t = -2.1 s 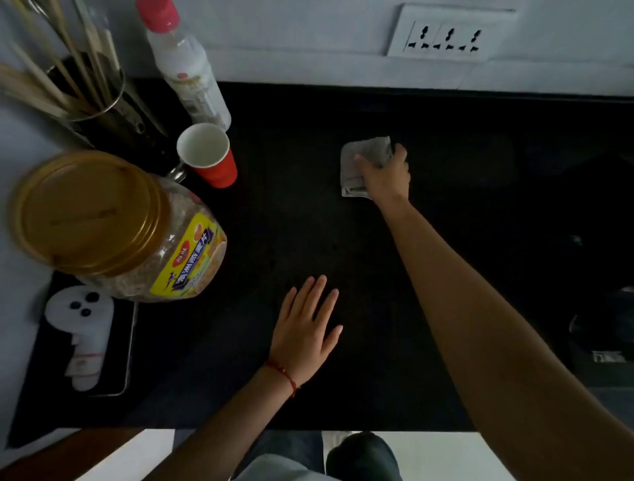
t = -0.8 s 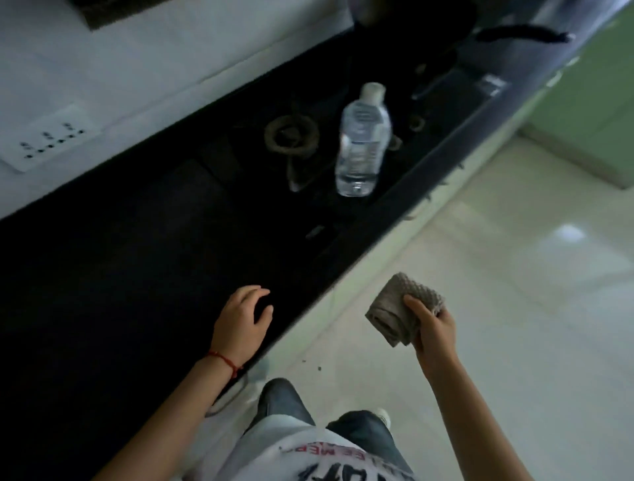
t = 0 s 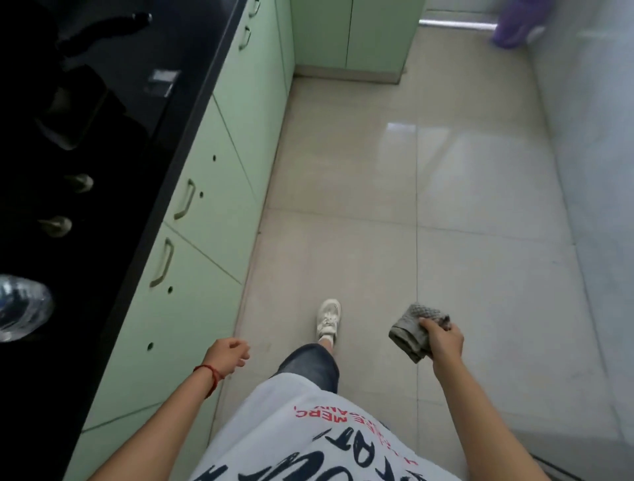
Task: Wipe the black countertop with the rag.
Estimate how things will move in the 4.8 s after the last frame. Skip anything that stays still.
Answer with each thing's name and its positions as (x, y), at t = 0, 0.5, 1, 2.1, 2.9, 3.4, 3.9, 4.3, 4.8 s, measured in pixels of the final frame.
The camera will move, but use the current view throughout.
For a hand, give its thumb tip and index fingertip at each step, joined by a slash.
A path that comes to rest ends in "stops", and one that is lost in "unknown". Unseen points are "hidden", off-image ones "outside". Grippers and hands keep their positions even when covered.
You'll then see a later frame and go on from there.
gray rag: (415, 331) (450, 213) (458, 103) outside outside outside outside outside outside
left hand: (246, 346)/(248, 352) (318, 181)/(321, 186) (342, 105)/(348, 101) outside outside outside outside stops
right hand: (418, 318)/(427, 320) (452, 203)/(461, 206) (457, 94)/(463, 96) outside outside outside outside outside outside

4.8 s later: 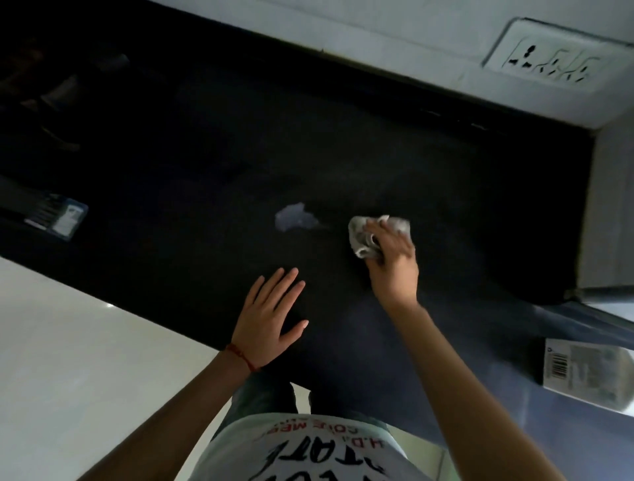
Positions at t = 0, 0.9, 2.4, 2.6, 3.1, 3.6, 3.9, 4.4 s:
gray rag: (375, 235) (296, 216) (313, 157) (285, 174) (365, 183) (324, 213) (338, 227) (347, 331)
left hand: (303, 318)/(300, 284) (214, 271)/(211, 244) (202, 271)/(204, 245) (201, 271)/(204, 243) (200, 271)/(203, 243) (200, 271)/(204, 245) (200, 270)/(204, 245) (245, 292)/(251, 268)
right hand: (371, 257)/(369, 227) (296, 238)/(290, 209) (306, 174)/(305, 154) (290, 190)/(284, 172) (361, 201)/(362, 181) (315, 236)/(315, 211) (330, 247)/(332, 219) (344, 348)/(357, 325)

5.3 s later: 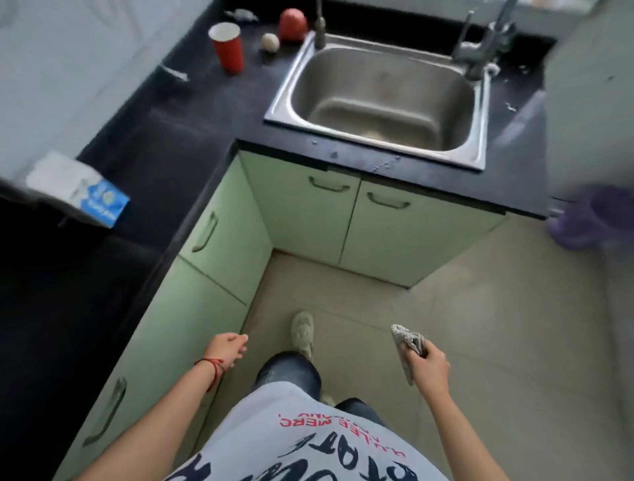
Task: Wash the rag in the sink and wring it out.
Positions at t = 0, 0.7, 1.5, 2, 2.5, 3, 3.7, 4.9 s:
gray rag: (407, 348) (436, 183) (427, 83) (442, 82) (441, 87) (432, 78) (401, 89) (400, 89)
metal faucet lever: hidden (460, 33) (460, 33) (460, 33) (457, 39) (453, 45) stops
left hand: (245, 338)/(248, 345) (357, 158)/(363, 162) (420, 80)/(423, 79) (452, 14)/(455, 14) (464, 25)/(465, 28) (426, 20)/(430, 23) (394, 87)/(389, 91) (380, 76)/(397, 88)
right hand: (403, 340)/(405, 349) (432, 184)/(437, 174) (433, 73)/(431, 71) (451, 75)/(450, 71) (451, 81)/(450, 78) (441, 71)/(440, 69) (416, 80)/(415, 80) (416, 67)/(402, 78)

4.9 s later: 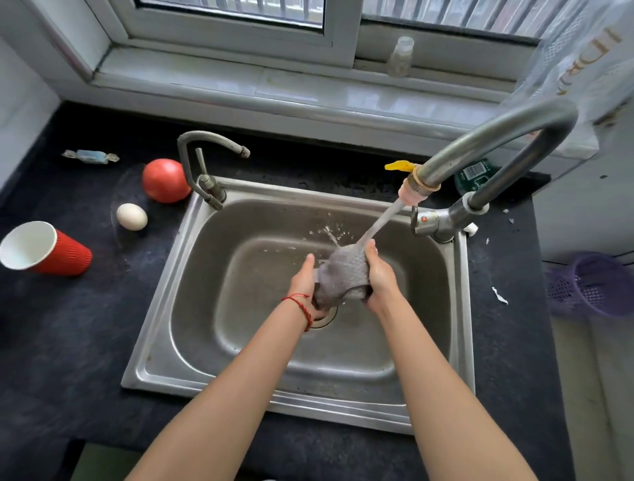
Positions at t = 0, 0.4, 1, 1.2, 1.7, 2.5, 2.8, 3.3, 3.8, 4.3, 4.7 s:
gray rag: (343, 276) (334, 291) (343, 291) (341, 282) (347, 286) (333, 285) (335, 295) (330, 296) (318, 307) (338, 283) (337, 275)
right hand: (362, 242)/(345, 256) (344, 236)/(343, 262) (369, 249)/(363, 267) (366, 250)/(351, 265) (346, 267)/(350, 274) (338, 256)/(337, 281) (329, 268)/(330, 284) (325, 251)/(316, 277) (326, 265)/(322, 294) (360, 252)/(342, 263) (349, 278)/(350, 271)

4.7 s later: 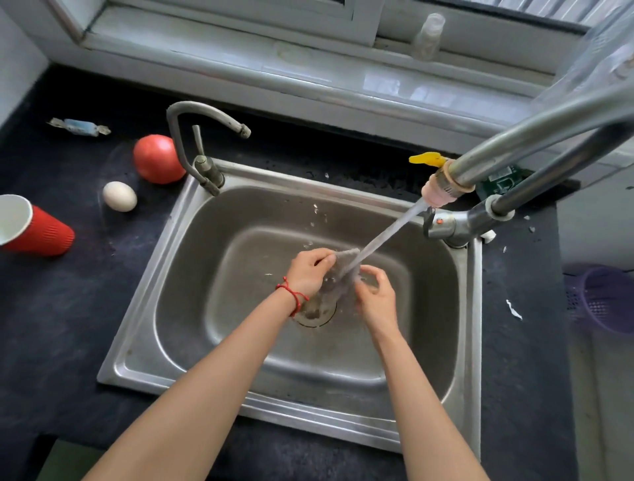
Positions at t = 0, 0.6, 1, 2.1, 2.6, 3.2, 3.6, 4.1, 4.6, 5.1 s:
gray rag: (339, 275) (340, 289) (339, 295) (343, 294) (338, 292) (342, 288) (340, 289) (343, 297) (352, 294) (317, 286)
left hand: (330, 254)/(338, 255) (339, 272)/(339, 280) (330, 281)/(327, 284) (329, 294)/(335, 304) (345, 267)/(353, 277) (342, 265)/(342, 262) (326, 275)/(329, 268) (343, 278)/(345, 283) (354, 264)/(361, 273) (320, 249)/(333, 260)
right hand: (352, 279)/(353, 272) (343, 281)/(340, 279) (357, 274)/(350, 275) (355, 250)/(355, 272) (365, 259)/(362, 273) (348, 274)/(347, 263) (352, 268)/(348, 268) (356, 253)/(353, 273) (386, 235)/(385, 233) (431, 203)/(428, 191)

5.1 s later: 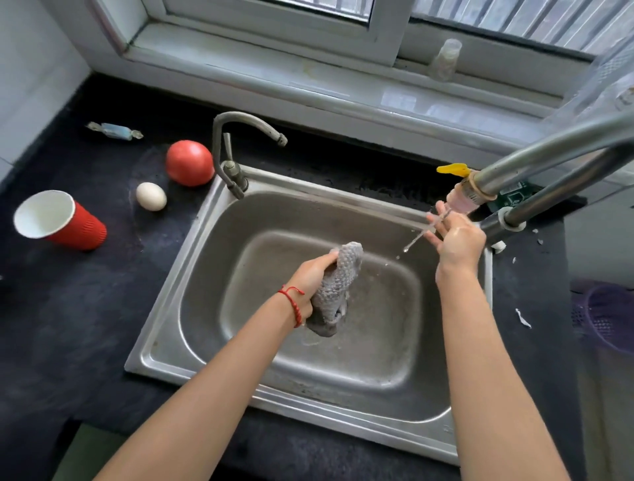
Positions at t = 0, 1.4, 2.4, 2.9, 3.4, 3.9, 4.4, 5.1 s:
gray rag: (336, 288) (380, 291) (393, 265) (375, 291) (378, 288) (355, 313) (356, 300) (360, 326)
left hand: (339, 252)/(352, 264) (371, 286)/(356, 266) (399, 286)/(392, 283) (377, 319)/(371, 318) (369, 306)/(363, 284) (372, 292)/(382, 329) (347, 311)/(339, 307) (349, 320)/(347, 313)
right hand: (446, 213)/(443, 201) (377, 269)/(376, 276) (440, 233)/(384, 235) (366, 258)/(376, 255) (381, 254)/(382, 268) (382, 276)/(388, 272) (375, 304)/(370, 290) (362, 349)/(351, 350)

